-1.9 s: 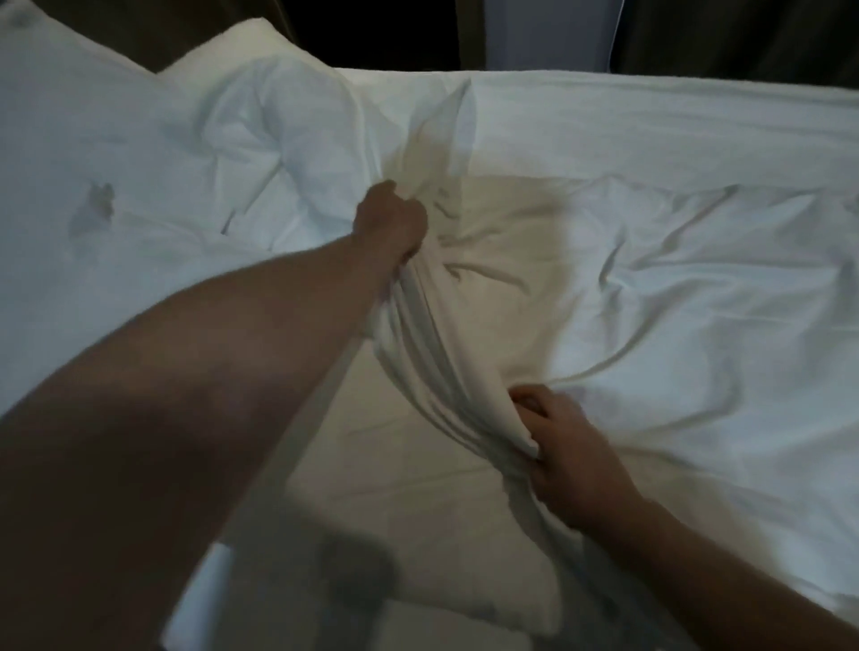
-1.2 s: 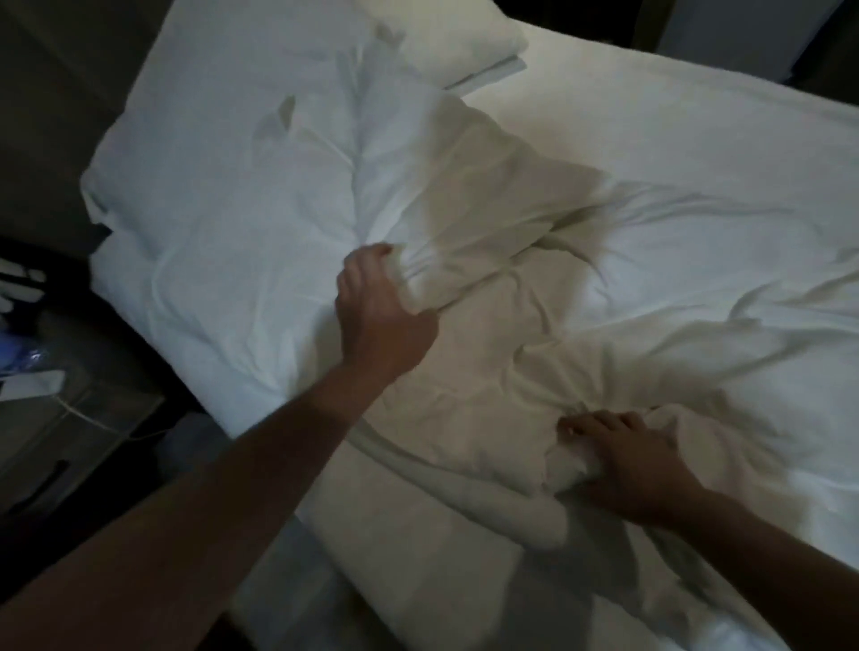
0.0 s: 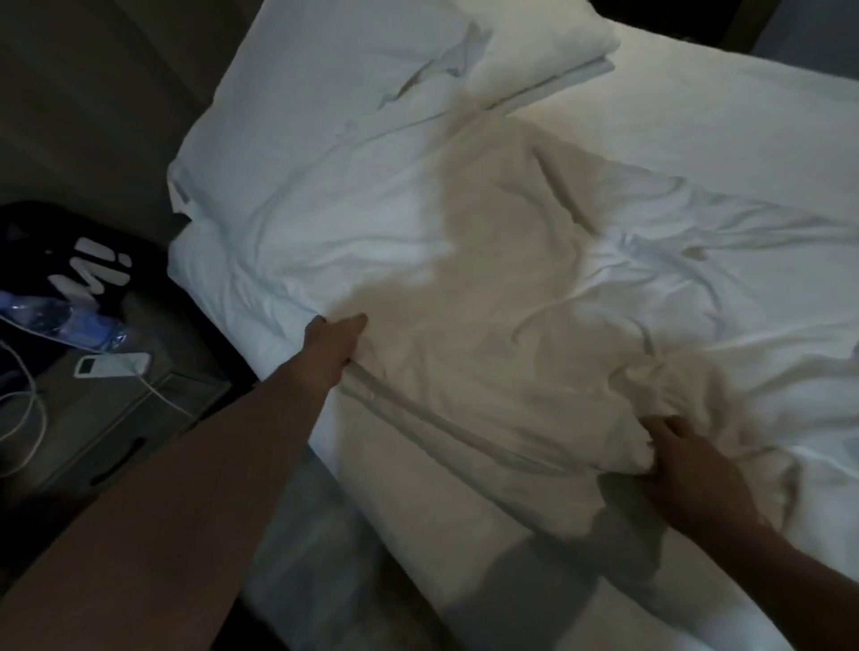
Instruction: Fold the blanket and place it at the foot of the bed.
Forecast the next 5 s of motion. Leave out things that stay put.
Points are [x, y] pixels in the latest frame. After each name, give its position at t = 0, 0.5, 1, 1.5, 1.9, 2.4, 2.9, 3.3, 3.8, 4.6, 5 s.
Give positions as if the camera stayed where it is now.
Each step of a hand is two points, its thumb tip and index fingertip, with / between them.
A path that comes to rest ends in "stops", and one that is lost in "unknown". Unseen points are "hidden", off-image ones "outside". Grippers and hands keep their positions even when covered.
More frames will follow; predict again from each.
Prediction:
white blanket: [658, 336] [673, 366] [635, 334] [689, 353] outside outside outside outside outside outside outside
left hand: [369, 308]/[346, 319] [401, 361]/[376, 363] [307, 262]/[285, 259] [352, 309]/[335, 281] [709, 609]/[716, 516] outside/[789, 596] outside outside outside outside outside
right hand: [630, 477]/[631, 433] [669, 549]/[677, 488] [591, 491]/[626, 446] [609, 537]/[630, 450] outside outside outside outside outside unknown

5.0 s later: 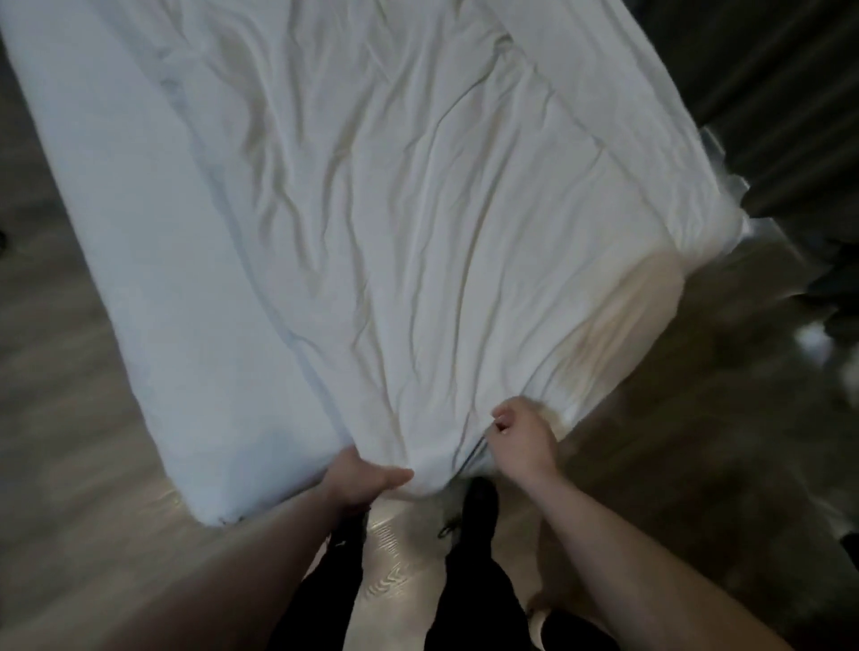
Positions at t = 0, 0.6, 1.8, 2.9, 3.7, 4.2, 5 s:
white blanket: [389, 148] [433, 193] [461, 170] [464, 143] [544, 206] [678, 186] [733, 140]
left hand: [416, 475]/[388, 466] [418, 474]/[395, 492] [571, 302]/[516, 256] [632, 318]/[606, 264] [758, 520]/[691, 455] [808, 467]/[842, 469] outside
right hand: [491, 427]/[495, 423] [548, 351]/[549, 381] [646, 260]/[658, 265] [675, 353]/[676, 345] [793, 403]/[762, 398] outside outside

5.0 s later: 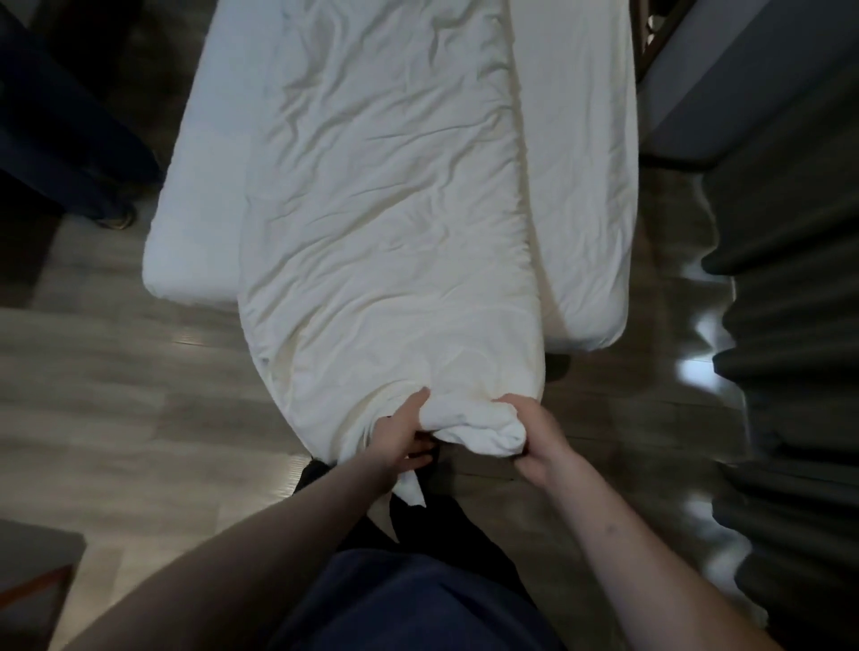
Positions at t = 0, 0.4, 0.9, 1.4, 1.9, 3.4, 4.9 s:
white blanket: [396, 161] [374, 126] [360, 130] [341, 109] [344, 59] [403, 32] outside
left hand: [430, 392]/[434, 423] [447, 408]/[368, 363] [363, 394]/[329, 354] [306, 366]/[293, 357] [278, 293]/[288, 286] [341, 66]/[331, 40] [268, 76]/[251, 90]
right hand: [486, 409]/[480, 409] [460, 363]/[435, 353] [466, 313]/[452, 297] [526, 283]/[510, 263] [534, 270]/[516, 253] [499, 122]/[546, 142] [383, 16]/[379, 6]

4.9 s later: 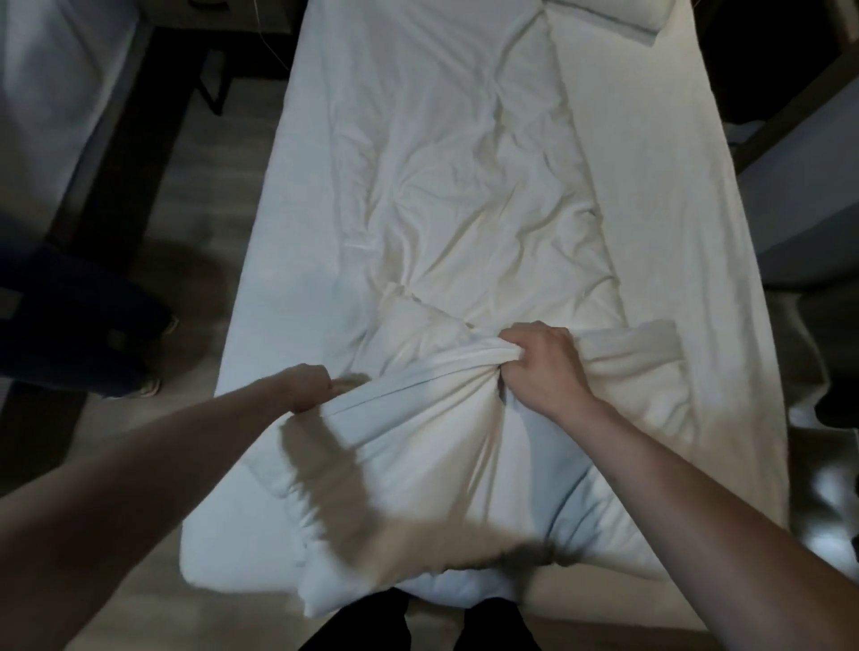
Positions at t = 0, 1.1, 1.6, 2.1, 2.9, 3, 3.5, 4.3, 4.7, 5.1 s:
white blanket: [476, 295] [480, 285] [475, 295] [460, 231] [477, 245] [479, 243] [474, 245] [466, 253] [470, 253] [478, 247]
left hand: [342, 390]/[320, 400] [412, 328]/[398, 320] [429, 346]/[420, 344] [390, 272]/[388, 282] [315, 272]/[313, 276] [313, 278]/[303, 287] [426, 293]/[409, 261] [433, 286]/[424, 298] [436, 286]/[424, 298] [443, 277]/[426, 295]
right hand: [514, 369]/[513, 369] [556, 323]/[555, 330] [521, 347]/[530, 355] [497, 245]/[515, 265] [653, 326]/[659, 331] [648, 325]/[656, 337] [529, 281]/[546, 267] [515, 284]/[519, 299] [518, 286]/[521, 309] [519, 281]/[518, 297]

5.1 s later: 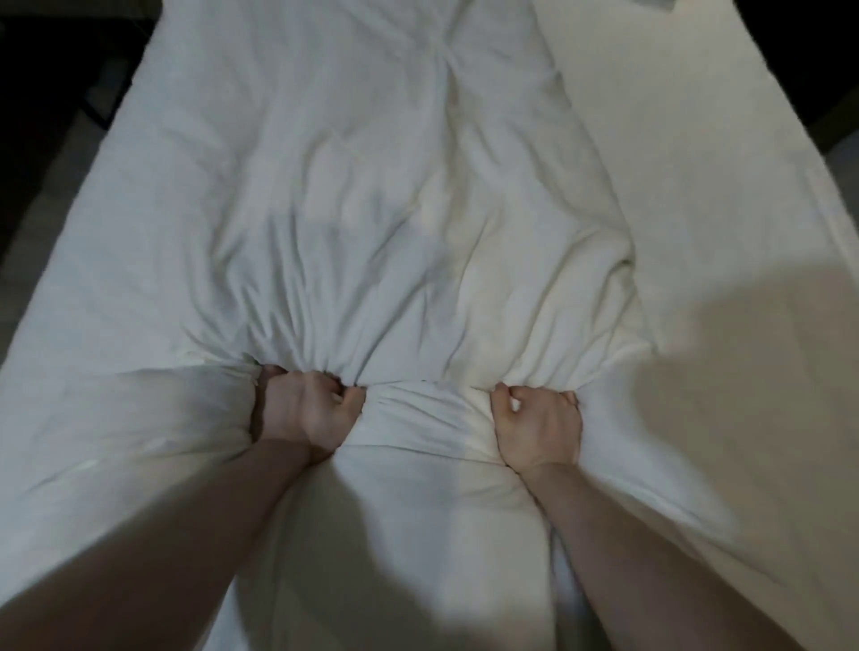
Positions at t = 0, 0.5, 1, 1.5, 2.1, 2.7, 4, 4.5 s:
white blanket: [423, 322] [413, 299] [413, 315] [406, 330] [416, 310] [433, 307] [465, 296] [465, 296]
left hand: [356, 385]/[327, 419] [344, 407]/[301, 422] [368, 481]/[323, 410] [375, 427]/[353, 406] [292, 540]/[269, 458] outside unknown
right hand: [503, 381]/[503, 407] [526, 398]/[543, 417] [670, 486]/[718, 442] [646, 456]/[687, 423] [597, 556]/[651, 474] outside unknown

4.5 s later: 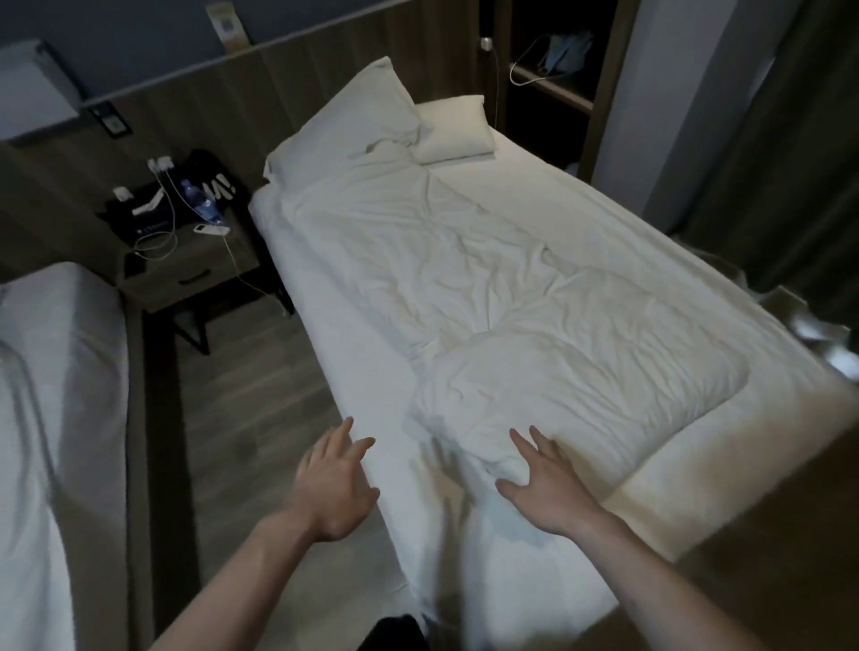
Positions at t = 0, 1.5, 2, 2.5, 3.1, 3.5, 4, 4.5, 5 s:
white blanket: [497, 295] [497, 295] [497, 295] [497, 295] [497, 295] [367, 210] [364, 216] [364, 215] [371, 191]
left hand: [379, 485]/[372, 431] [336, 351]/[351, 337] [263, 266]/[271, 251] [242, 200]/[250, 183] [274, 165]/[274, 169] [299, 186]/[293, 199] [293, 188]/[294, 202] [295, 177]/[296, 177] [340, 203]/[360, 186]
right hand: [496, 477]/[512, 425] [387, 385]/[421, 371] [330, 274]/[358, 255] [287, 214]/[317, 202] [299, 188]/[325, 179] [312, 210]/[334, 207] [316, 222]/[337, 221] [321, 228]/[340, 227] [395, 238]/[403, 239]

